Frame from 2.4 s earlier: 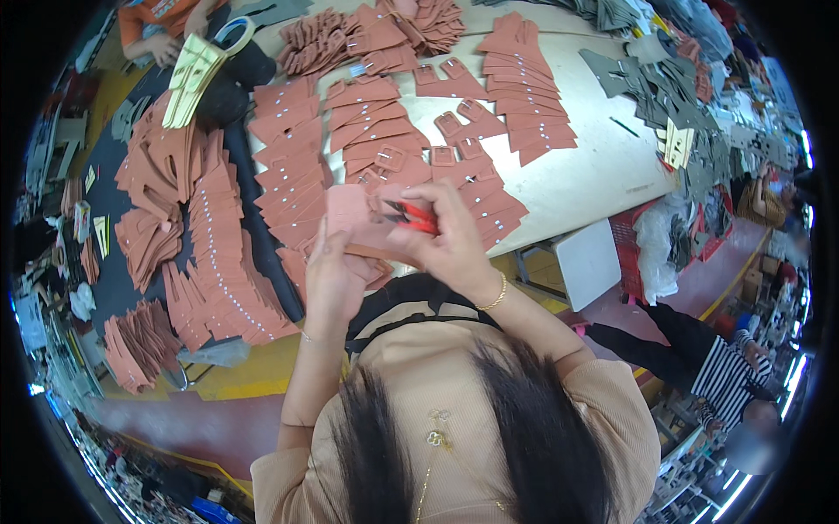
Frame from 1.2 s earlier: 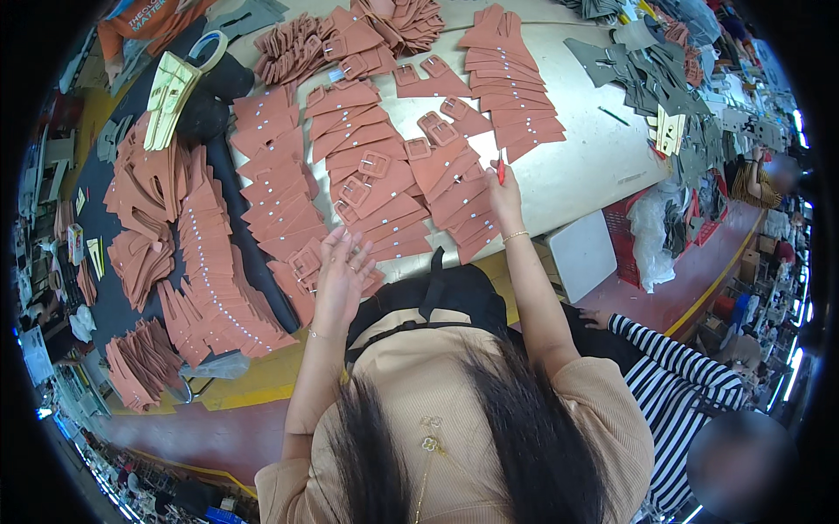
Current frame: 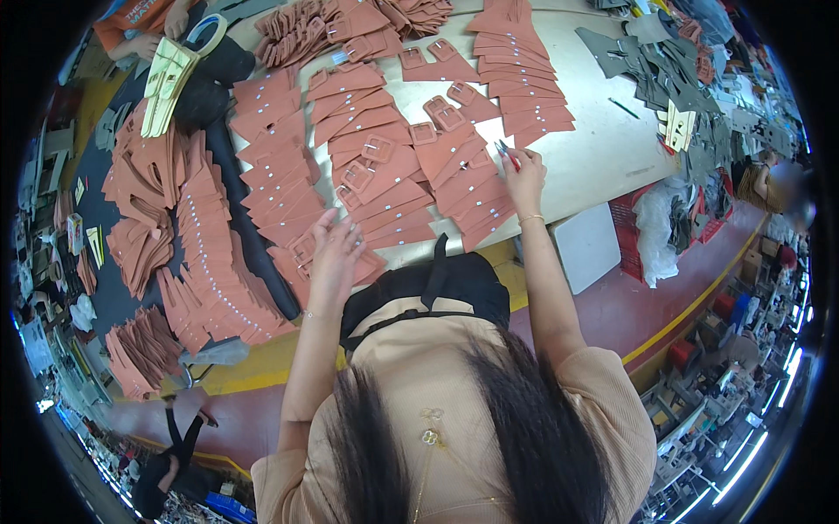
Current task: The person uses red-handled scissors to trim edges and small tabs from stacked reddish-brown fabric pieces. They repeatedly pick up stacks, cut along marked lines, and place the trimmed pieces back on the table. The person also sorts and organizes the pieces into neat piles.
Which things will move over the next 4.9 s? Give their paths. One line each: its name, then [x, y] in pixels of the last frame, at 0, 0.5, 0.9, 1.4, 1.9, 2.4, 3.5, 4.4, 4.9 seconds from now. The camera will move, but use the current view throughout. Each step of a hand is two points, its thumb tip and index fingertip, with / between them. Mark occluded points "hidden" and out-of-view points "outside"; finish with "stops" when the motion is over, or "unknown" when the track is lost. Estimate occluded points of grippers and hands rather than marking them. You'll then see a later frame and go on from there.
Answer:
reddish-brown buckled piece: [443, 139] [443, 139] [443, 139] [443, 139] [443, 139] [443, 139] [443, 139] [443, 139] [480, 131]
left hand: [342, 223]/[337, 212] [346, 229]/[341, 222] [348, 227]/[346, 223] [348, 229]/[349, 226] [350, 229]/[348, 224] [350, 229]/[348, 225] [351, 230]/[357, 224] [352, 228]/[358, 224] [377, 220]/[392, 218]
right hand: [506, 161]/[509, 152] [501, 160]/[504, 151] [505, 167]/[506, 157] [493, 177]/[498, 164] [496, 188]/[503, 175] [500, 192]/[507, 181] [498, 152]/[496, 144] [455, 129]/[473, 128] [491, 115]/[511, 122]

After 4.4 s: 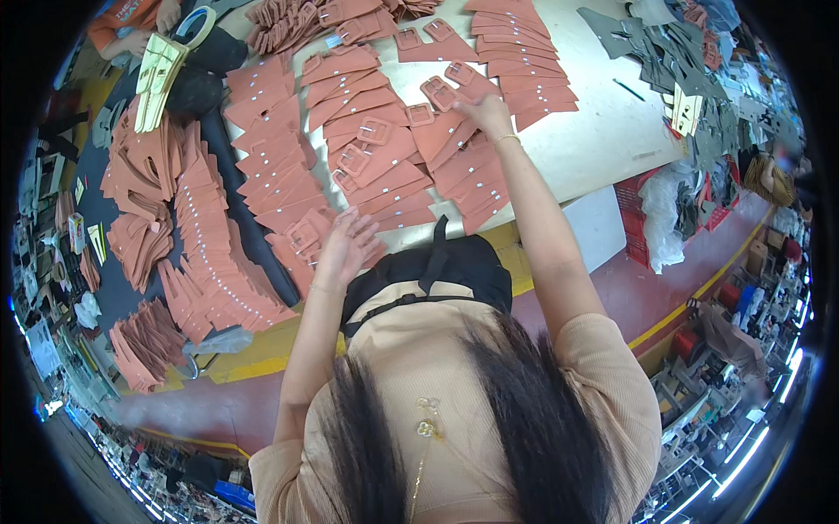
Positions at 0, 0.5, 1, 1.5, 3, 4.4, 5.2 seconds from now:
reddish-brown buckled piece: [442, 121] [478, 110] [555, 217] [547, 253] [531, 230] [437, 129] [437, 127]
left hand: [350, 213]/[356, 208] [375, 203]/[391, 202] [449, 212]/[453, 217] [479, 218]/[469, 214] [430, 192]/[436, 195] [429, 171]/[435, 181] [420, 152]/[439, 154]
right hand: [454, 110]/[473, 108] [490, 94]/[511, 101] [573, 204]/[584, 216] [566, 245]/[576, 256] [545, 220]/[550, 217] [461, 124]/[472, 108] [463, 120]/[473, 112]

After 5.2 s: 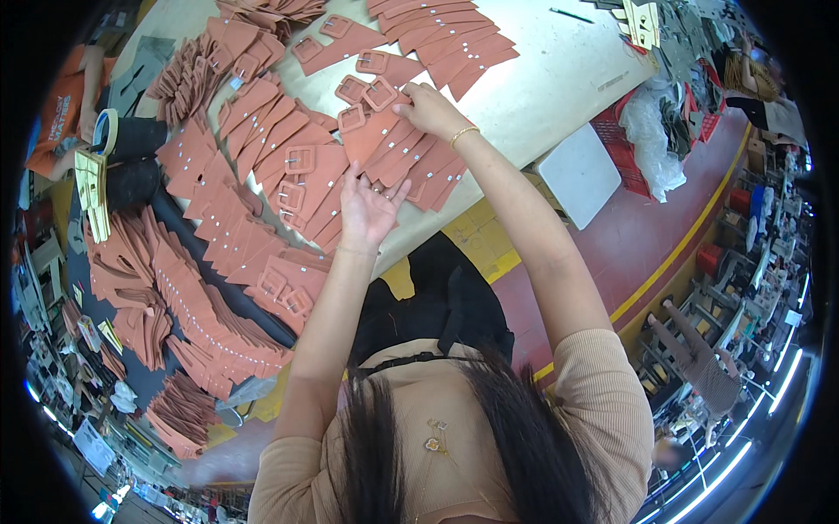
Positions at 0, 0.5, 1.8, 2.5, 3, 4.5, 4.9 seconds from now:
reddish-brown buckled piece: [374, 124] [374, 121] [429, 154] [291, 150] [285, 146] hidden hidden
reddish-brown buckled piece: hidden hidden [372, 142] [372, 142] [372, 142] [268, 140] [265, 140]
stack of reddish-brown buckled pieces: [410, 162] [406, 154] [218, 297] [212, 317] [212, 291] [247, 270] [296, 247]
reddish-brown buckled piece: hidden hidden [200, 287] [196, 310] [193, 282] [227, 250] [285, 221]
left hand: [355, 162]/[380, 155] [365, 142]/[382, 141] [211, 311]/[218, 299] [211, 334]/[218, 321] [206, 309]/[215, 297] [233, 284]/[243, 271] [292, 255]/[300, 241]
right hand: [395, 109]/[405, 95] [393, 109]/[402, 91] [429, 163]/[453, 146] [288, 139]/[299, 128] [375, 100]/[379, 96] [310, 116]/[311, 101] [402, 76]/[409, 54]

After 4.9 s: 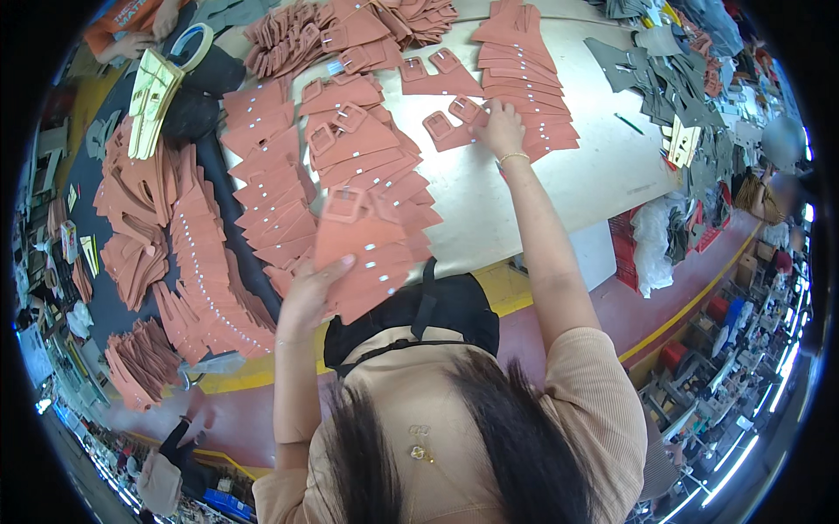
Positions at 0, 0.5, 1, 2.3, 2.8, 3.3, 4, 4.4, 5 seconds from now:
reddish-brown buckled piece: [459, 126] [496, 129] [482, 163] [400, 117] [344, 122] stops
stack of reddish-brown buckled pieces: [362, 252] [474, 226] [465, 220] stops
reddish-brown buckled piece: [359, 224] [476, 207] [468, 205] stops
left hand: [351, 257]/[356, 245] [459, 229]/[457, 228] [438, 236]/[439, 239] [381, 264]/[390, 263] [363, 264]/[369, 258] [362, 260]/[362, 252] [356, 258]/[361, 251] [350, 249]/[355, 242] [346, 223]/[345, 207]
right hand: [478, 128]/[490, 110] [507, 129]/[515, 125] [505, 159]/[504, 160] [401, 102]/[399, 97] [375, 111]/[379, 105] [469, 161]/[469, 155] [488, 234]/[483, 214] [483, 222]/[483, 213] [480, 218]/[484, 209]

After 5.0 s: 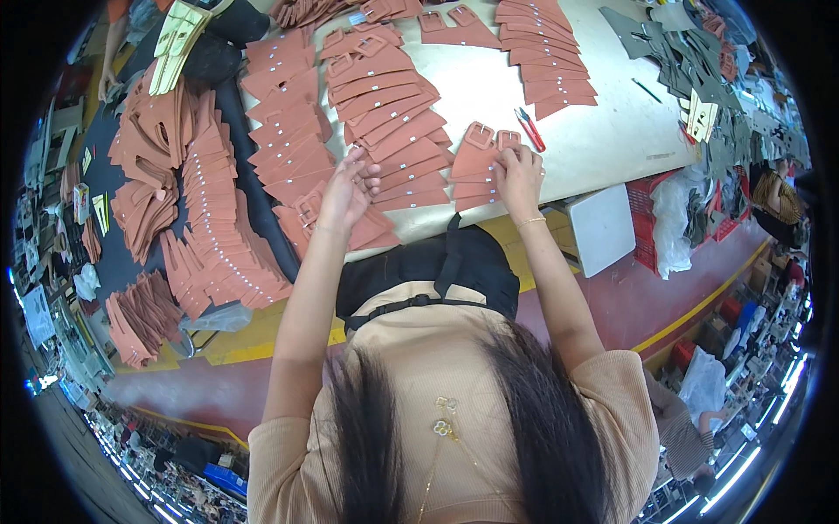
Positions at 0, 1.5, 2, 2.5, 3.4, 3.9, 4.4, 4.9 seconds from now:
reddish-brown buckled piece: [485, 149] [485, 149] [485, 149] [485, 149] [446, 147] [386, 186] [362, 169] [349, 161]
left hand: [361, 162]/[361, 149] [387, 215]/[377, 171] [382, 201]/[383, 198] [378, 182]/[379, 184] [377, 205]/[383, 198] [351, 211]/[362, 193] [314, 206]/[324, 196] [201, 189]/[195, 165]
right hand: [498, 166]/[502, 157] [499, 166]/[504, 156] [501, 163]/[524, 148] [502, 162]/[526, 145] [478, 141]/[472, 133] [416, 176]/[415, 172] [377, 158]/[390, 145] [363, 149]/[371, 138]

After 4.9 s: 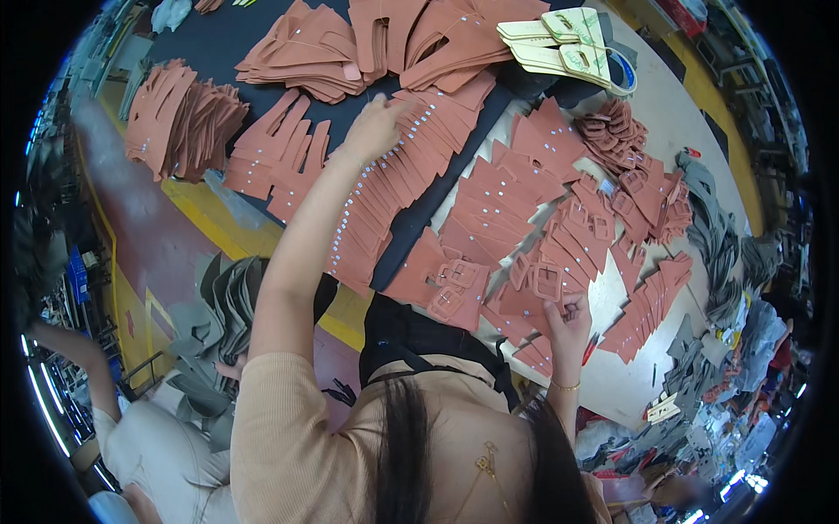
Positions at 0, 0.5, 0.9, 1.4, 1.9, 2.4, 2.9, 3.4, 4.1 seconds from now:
left hand: [390, 124]/[411, 102] [383, 132]/[419, 107] [375, 140]/[410, 115] [375, 142]/[403, 120] [401, 118]/[412, 120] [407, 112]/[412, 116] [414, 110]/[411, 107] [411, 109]/[410, 110] [414, 98]/[406, 93]

